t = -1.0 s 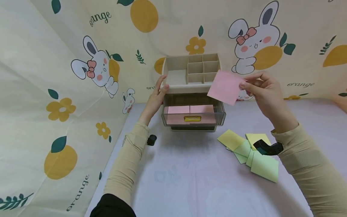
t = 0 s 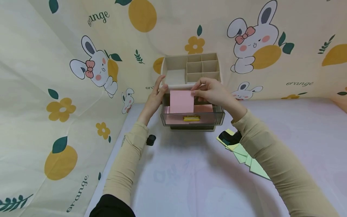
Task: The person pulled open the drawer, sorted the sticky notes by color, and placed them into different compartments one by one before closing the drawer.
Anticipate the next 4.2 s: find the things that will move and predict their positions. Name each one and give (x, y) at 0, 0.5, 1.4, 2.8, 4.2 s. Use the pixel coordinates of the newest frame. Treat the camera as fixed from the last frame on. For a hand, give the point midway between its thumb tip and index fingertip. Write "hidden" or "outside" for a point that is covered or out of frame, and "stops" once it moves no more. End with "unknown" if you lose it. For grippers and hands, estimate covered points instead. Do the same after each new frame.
pink sticky note pad: (182, 102) (178, 110) (178, 111) (178, 111) hidden
clear drawer with yellow handle: (192, 113) (192, 113) (192, 113) (192, 112) (192, 101)
right hand: (195, 92) (190, 101) (195, 100) (200, 119) (198, 103)

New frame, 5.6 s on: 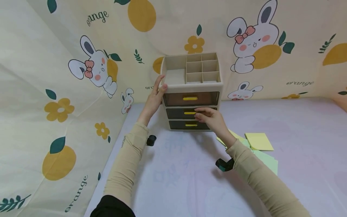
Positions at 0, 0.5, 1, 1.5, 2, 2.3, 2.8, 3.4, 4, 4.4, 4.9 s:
clear drawer with yellow handle: (191, 113) (191, 113) (191, 116) (191, 121) (191, 121) (191, 121) (191, 122) stops
right hand: (198, 112) (198, 112) (198, 117) (199, 126) (199, 127) (199, 127) (199, 128) (199, 131) (198, 133) (200, 134) (206, 131)

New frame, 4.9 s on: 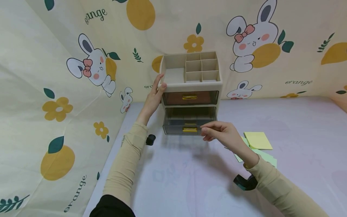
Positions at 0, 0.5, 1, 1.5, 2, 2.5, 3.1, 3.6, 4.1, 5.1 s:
yellow sticky note pad: (233, 137) (233, 137) (233, 137) (233, 137) (233, 137) (228, 138) (228, 137) (230, 135) (233, 129) (226, 110)
right hand: (205, 130) (219, 122) (232, 121) (234, 128) (234, 134) (234, 134) (235, 132) (236, 126) (244, 118) (244, 102)

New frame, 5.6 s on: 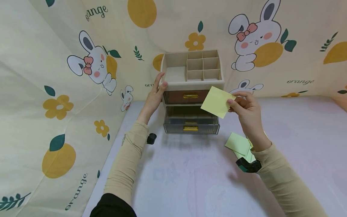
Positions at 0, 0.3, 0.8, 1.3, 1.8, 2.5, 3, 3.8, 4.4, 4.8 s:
yellow sticky note pad: (218, 102) (206, 105) (194, 114) (187, 114) (179, 119) (178, 121) stops
right hand: (232, 97) (221, 101) (206, 106) (199, 107) (191, 112) (189, 114) (188, 114) (194, 111) (227, 110) (244, 114)

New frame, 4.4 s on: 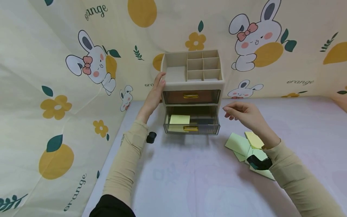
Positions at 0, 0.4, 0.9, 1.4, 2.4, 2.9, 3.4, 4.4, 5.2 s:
yellow sticky note pad: (255, 140) (255, 140) (255, 140) (259, 140) (259, 141) (260, 141) (262, 135) (242, 108) (206, 106)
right hand: (227, 110) (244, 114) (257, 126) (263, 137) (265, 138) (267, 138) (273, 127) (257, 102) (220, 101)

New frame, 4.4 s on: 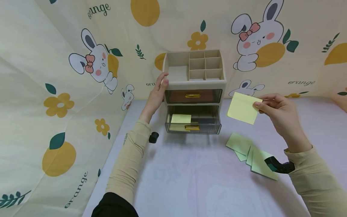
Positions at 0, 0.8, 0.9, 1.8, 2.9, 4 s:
yellow sticky note pad: (245, 108) (208, 105) (205, 107) (202, 118) (201, 121) (201, 122)
right hand: (259, 101) (222, 101) (219, 102) (212, 111) (211, 114) (208, 124)

